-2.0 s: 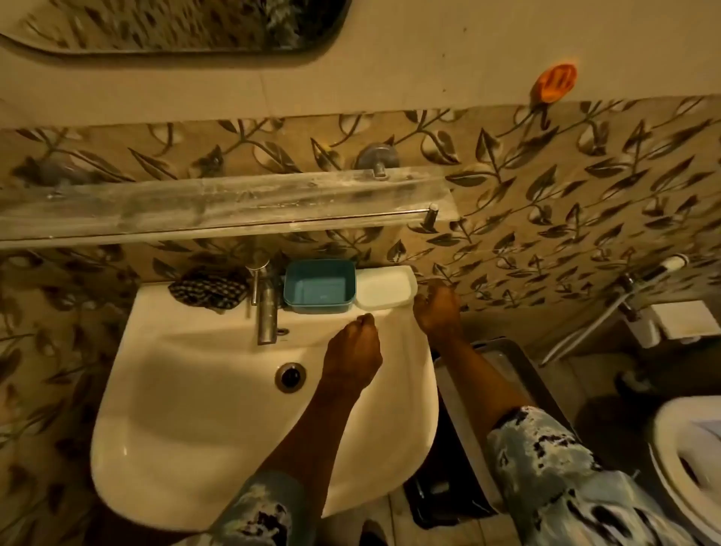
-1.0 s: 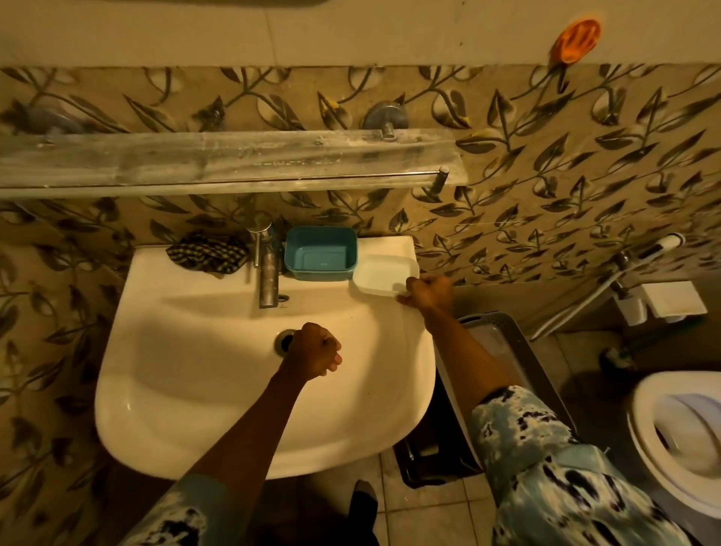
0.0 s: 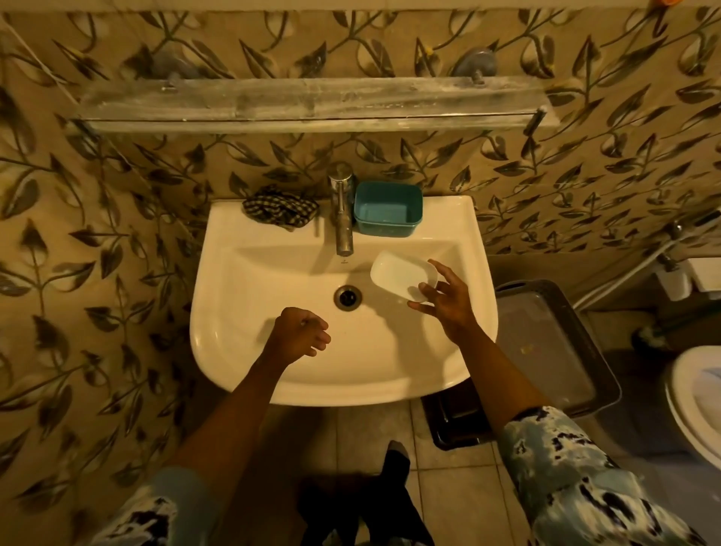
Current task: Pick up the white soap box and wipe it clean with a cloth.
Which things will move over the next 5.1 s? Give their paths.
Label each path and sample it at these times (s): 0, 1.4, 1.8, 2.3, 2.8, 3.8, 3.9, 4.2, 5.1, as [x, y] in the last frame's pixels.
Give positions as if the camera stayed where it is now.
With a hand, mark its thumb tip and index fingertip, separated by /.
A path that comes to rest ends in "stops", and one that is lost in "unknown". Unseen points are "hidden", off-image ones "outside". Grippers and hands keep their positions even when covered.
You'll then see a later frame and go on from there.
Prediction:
white soap box: [402, 277] [417, 246] [422, 262] [413, 262] [419, 258] [396, 284] [400, 284] [399, 287] [396, 313]
dark checkered cloth: [279, 208] [279, 208] [279, 208] [279, 208] [279, 208] [289, 213] [289, 213] [292, 267] [400, 322]
left hand: [318, 323]/[324, 331] [331, 327]/[335, 334] [332, 336]/[336, 343] [325, 335]/[332, 341] [324, 324]/[328, 329] [287, 222]/[282, 199] [291, 224]/[278, 205] [298, 254]/[293, 255] [405, 332]/[412, 314]
right hand: [419, 289]/[428, 266] [439, 252]/[444, 220] [441, 271]/[443, 239] [435, 278]/[429, 245] [442, 271]/[433, 241] [422, 277]/[420, 264] [430, 272]/[424, 265] [428, 279]/[419, 278] [412, 290]/[395, 298]

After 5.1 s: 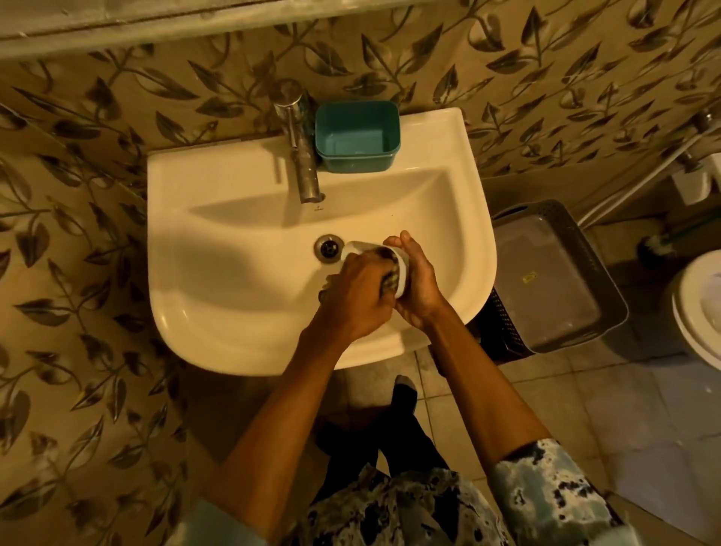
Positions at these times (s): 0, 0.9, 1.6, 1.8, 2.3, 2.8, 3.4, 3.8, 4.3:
white soap box: [376, 266] [394, 257] [403, 255] [406, 271] [412, 239] [408, 256] [410, 260] [409, 255] [421, 239]
dark checkered cloth: [384, 274] [403, 264] [384, 238] [394, 253] [419, 251] [407, 281] [408, 264] [394, 233] [421, 256]
left hand: [390, 285]/[397, 263] [411, 279]/[416, 264] [373, 266]/[384, 233] [376, 275]/[396, 253] [415, 275]/[430, 254] [412, 287]/[427, 281] [402, 273]/[412, 261] [391, 217]/[401, 204] [396, 260]/[419, 248]
right hand: [393, 235]/[375, 247] [415, 233]/[391, 229] [415, 232]/[399, 210] [415, 247]/[392, 226] [418, 223]/[419, 197] [419, 239]/[409, 215] [413, 234]/[402, 215] [413, 222]/[408, 198] [432, 216]/[424, 195]

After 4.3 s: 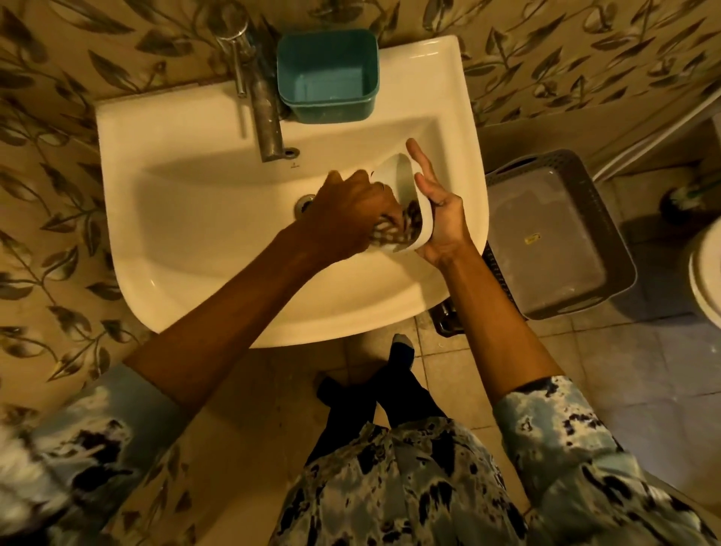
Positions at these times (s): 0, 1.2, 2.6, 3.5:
white soap box: [401, 203] [403, 203] [388, 212] [377, 229]
dark checkered cloth: [394, 225] [351, 234] [349, 185] [343, 212]
left hand: [371, 228]/[397, 214] [355, 218]/[375, 211] [369, 213]/[349, 176] [373, 221]/[352, 196]
right hand: [413, 176]/[406, 150] [421, 174]/[410, 156] [380, 168]/[377, 179] [346, 198]/[377, 193]

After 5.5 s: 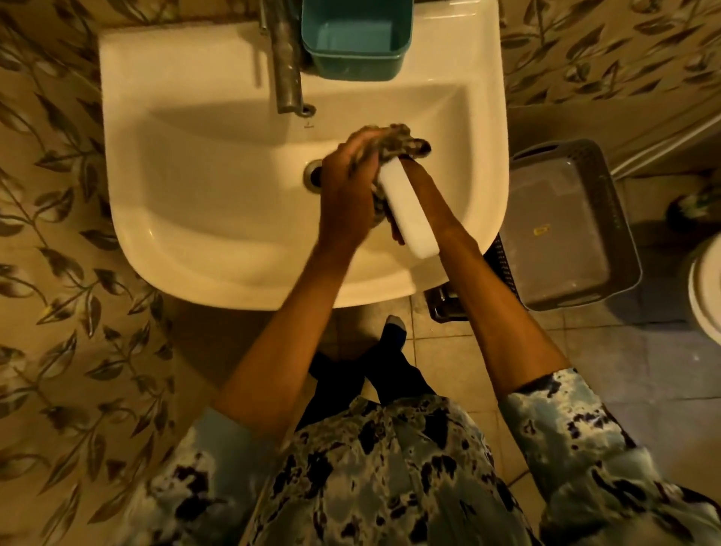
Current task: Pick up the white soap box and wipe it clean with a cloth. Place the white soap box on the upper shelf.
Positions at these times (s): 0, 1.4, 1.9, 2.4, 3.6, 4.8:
white soap box: hidden hidden hidden [390, 228] [265, 111] outside
dark checkered cloth: hidden hidden hidden [368, 164] [188, 23] [188, 23]

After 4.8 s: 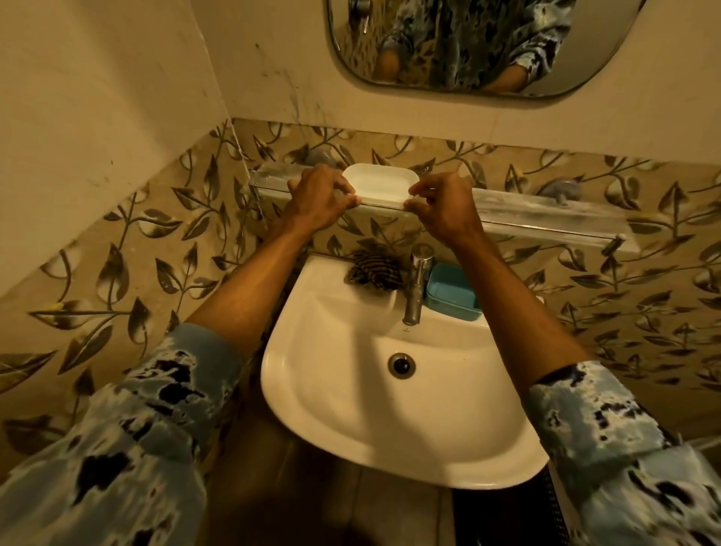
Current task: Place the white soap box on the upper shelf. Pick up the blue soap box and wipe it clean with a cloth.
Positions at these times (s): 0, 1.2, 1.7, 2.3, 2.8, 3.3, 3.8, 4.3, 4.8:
white soap box: [381, 185] [361, 185] [361, 185] hidden hidden hidden hidden hidden hidden
dark checkered cloth: [375, 270] [390, 271] [378, 290] [488, 366] [499, 371] [491, 416] [515, 370] [477, 400] [465, 371]
blue soap box: [452, 292] [470, 329] [479, 370] [464, 412] [476, 370] [483, 379] [492, 396] [479, 375] [482, 385]
left hand: [360, 196]/[354, 191] [393, 281]/[388, 256] [380, 289]/[366, 290] [488, 380]/[487, 352] [494, 379]/[494, 354] [474, 438]/[500, 410] [501, 373]/[510, 355] [463, 417]/[485, 405] [461, 351]/[466, 337]
right hand: [406, 200]/[412, 186] [476, 327]/[472, 332] [493, 367]/[485, 358] [481, 392]/[464, 382] [516, 376]/[473, 368] [551, 379]/[484, 363] [563, 382]/[484, 358] [508, 377]/[489, 364] [494, 397]/[480, 382]

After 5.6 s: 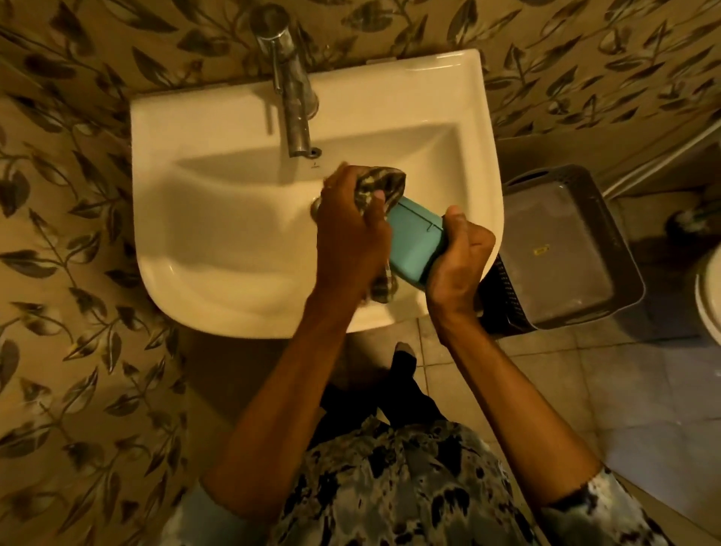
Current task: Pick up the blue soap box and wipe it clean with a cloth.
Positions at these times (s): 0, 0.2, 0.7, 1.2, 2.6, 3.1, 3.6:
dark checkered cloth: [380, 203] [435, 218] [417, 200] [388, 183] [401, 197] [386, 181] [371, 165]
blue soap box: [412, 239] [419, 230] [433, 210] [424, 218] [451, 208] [437, 204] [423, 201]
left hand: [376, 188]/[369, 169] [447, 230]/[432, 193] [419, 203]/[412, 171] [389, 172]/[397, 163] [430, 202]/[407, 159] unknown
right hand: [451, 203]/[426, 232] [439, 229]/[428, 244] [464, 172]/[448, 203] [437, 189]/[435, 216] [482, 187]/[473, 201] unknown

